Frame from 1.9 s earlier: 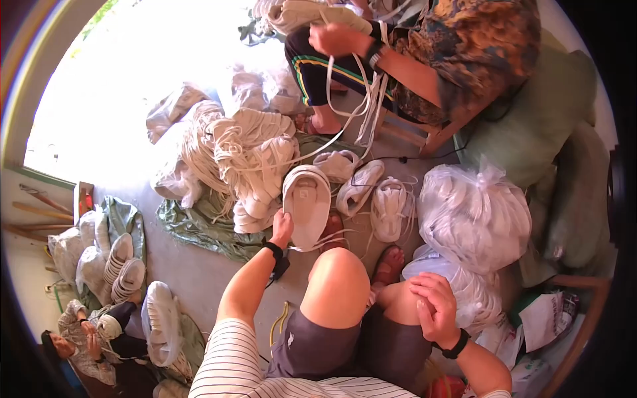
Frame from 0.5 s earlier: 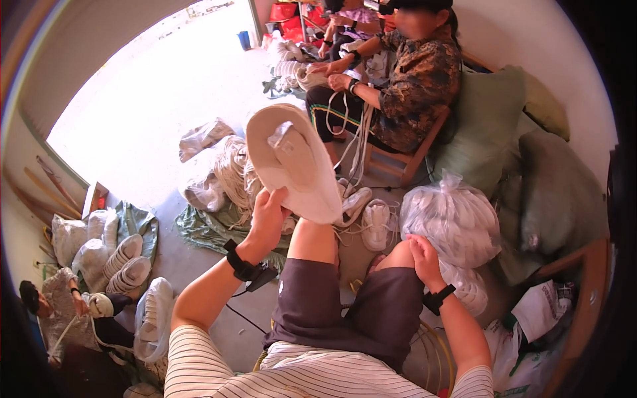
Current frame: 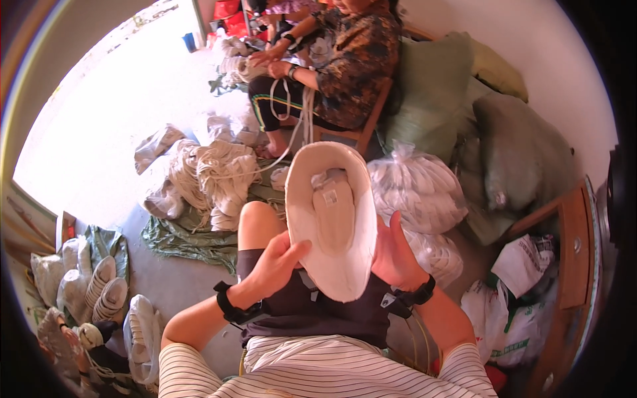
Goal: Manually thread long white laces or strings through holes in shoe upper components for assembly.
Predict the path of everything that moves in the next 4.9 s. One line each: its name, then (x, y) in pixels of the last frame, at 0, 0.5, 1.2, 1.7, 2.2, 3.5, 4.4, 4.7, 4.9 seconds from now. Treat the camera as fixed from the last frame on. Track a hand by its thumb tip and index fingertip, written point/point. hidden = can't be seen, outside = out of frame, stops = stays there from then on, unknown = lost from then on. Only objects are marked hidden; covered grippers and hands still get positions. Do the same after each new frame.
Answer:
stack of white shoe uppers: (331, 219) (405, 244) (409, 235) (404, 237) (402, 237) stops
left hand: (307, 238)/(319, 235) (391, 268)/(386, 261) (414, 228)/(417, 214) (410, 222)/(410, 216) (409, 222)/(409, 220) (345, 226)/(349, 228) (335, 233)/(340, 233) (339, 227)/(342, 233) (349, 217)/(349, 223)
right hand: (400, 210)/(359, 205) (440, 227)/(411, 224) (435, 228)/(410, 226) (429, 227)/(407, 225) stops

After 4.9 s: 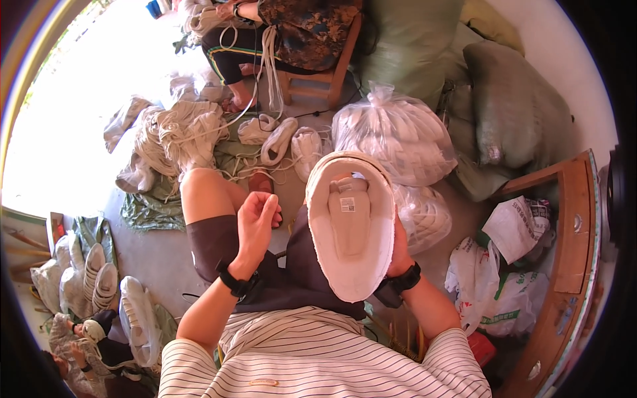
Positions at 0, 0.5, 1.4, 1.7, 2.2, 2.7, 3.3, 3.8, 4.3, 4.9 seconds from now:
left hand: (277, 194)/(279, 201) (374, 199)/(368, 208) (286, 199)/(283, 202) (284, 194)/(281, 194) (368, 235)/(377, 213) (369, 240)/(378, 216) (372, 254)/(382, 237) (340, 257)/(348, 243) (351, 240)/(356, 224) (354, 270)/(356, 261)
right hand: (396, 203)/(364, 198) (387, 215)/(356, 210) (398, 206)/(364, 200) (396, 202)/(363, 197) (394, 206)/(360, 200) (393, 209)/(360, 202) (395, 209)/(359, 203) (393, 205)/(359, 200) (391, 208)/(358, 202) (391, 209)/(358, 205)

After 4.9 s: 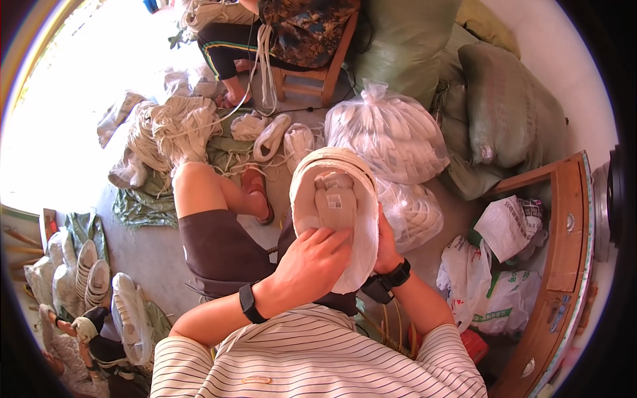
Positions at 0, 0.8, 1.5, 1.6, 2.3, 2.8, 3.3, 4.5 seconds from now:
left hand: (346, 262)/(348, 252) (335, 276)/(339, 264) (337, 278)/(342, 268) (337, 278)/(343, 269) (355, 295)/(361, 284) (339, 228)/(345, 198) (338, 234)/(351, 210) (368, 274)/(360, 225)

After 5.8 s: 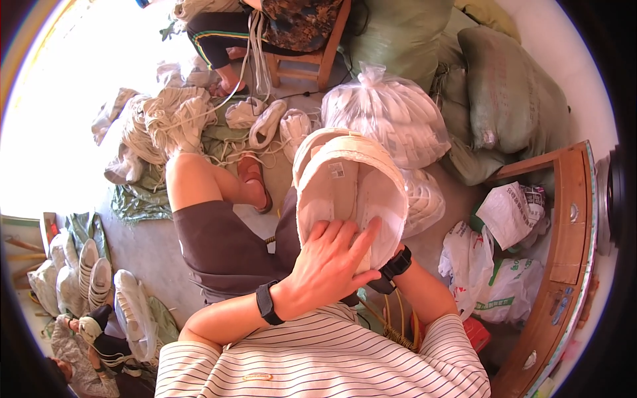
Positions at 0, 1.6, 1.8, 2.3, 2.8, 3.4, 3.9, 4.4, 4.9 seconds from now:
stack of white shoe uppers: (350, 199) (349, 204) (349, 204) (348, 204) (349, 205) (340, 208) (337, 209) stops
left hand: (378, 273)/(379, 221) (386, 254)/(378, 212) (382, 249)/(373, 209) (376, 230)/(370, 198) (361, 209)/(354, 175) (350, 190)/(352, 163) (352, 184)/(362, 176) (353, 181)/(360, 184) (350, 187)/(357, 198)
right hand: (381, 183)/(344, 179) (362, 191)/(337, 183) (364, 191)/(339, 182) (363, 198)/(339, 191) (363, 200)/(341, 193) (360, 203)/(339, 197) (353, 203)/(333, 198) stops

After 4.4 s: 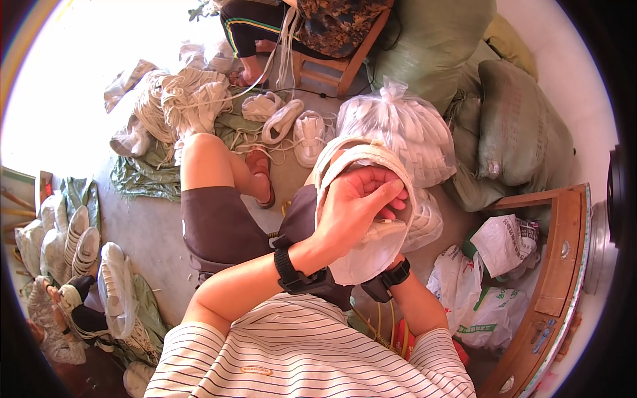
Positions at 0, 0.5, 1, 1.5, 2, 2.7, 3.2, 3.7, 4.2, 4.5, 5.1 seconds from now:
left hand: (400, 181)/(403, 184) (396, 186)/(399, 196) (398, 197)/(406, 204) (393, 192)/(407, 199) (374, 180)/(406, 190) (268, 160)/(306, 155) (285, 167)/(285, 153) (346, 177)/(350, 144) (350, 172)/(346, 142) (349, 171)/(347, 148) (379, 253)/(388, 237)
right hand: (374, 207)/(356, 199) (372, 207)/(356, 200) (382, 204)/(368, 201) (387, 201)/(370, 198) (395, 196)/(374, 188) unknown

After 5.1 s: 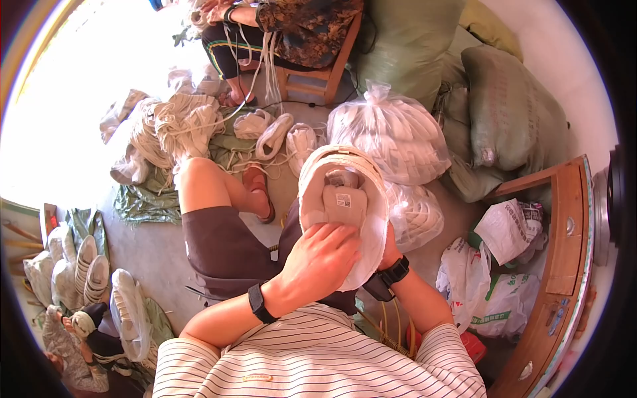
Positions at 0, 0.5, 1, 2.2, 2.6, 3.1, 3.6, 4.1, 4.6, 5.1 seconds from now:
stack of white shoe uppers: (343, 216) (344, 216) (348, 216) (346, 216) (343, 216) (347, 215) (345, 215) (336, 208) (357, 201) (375, 195)
left hand: (355, 257)/(361, 241) (356, 235)/(363, 209) (371, 239)/(377, 214) (370, 234)/(372, 212) (372, 234)/(376, 211) (376, 238)/(384, 218) (351, 263)/(359, 247) (354, 269)/(360, 230) (215, 221)/(213, 200) (214, 202)/(212, 181)

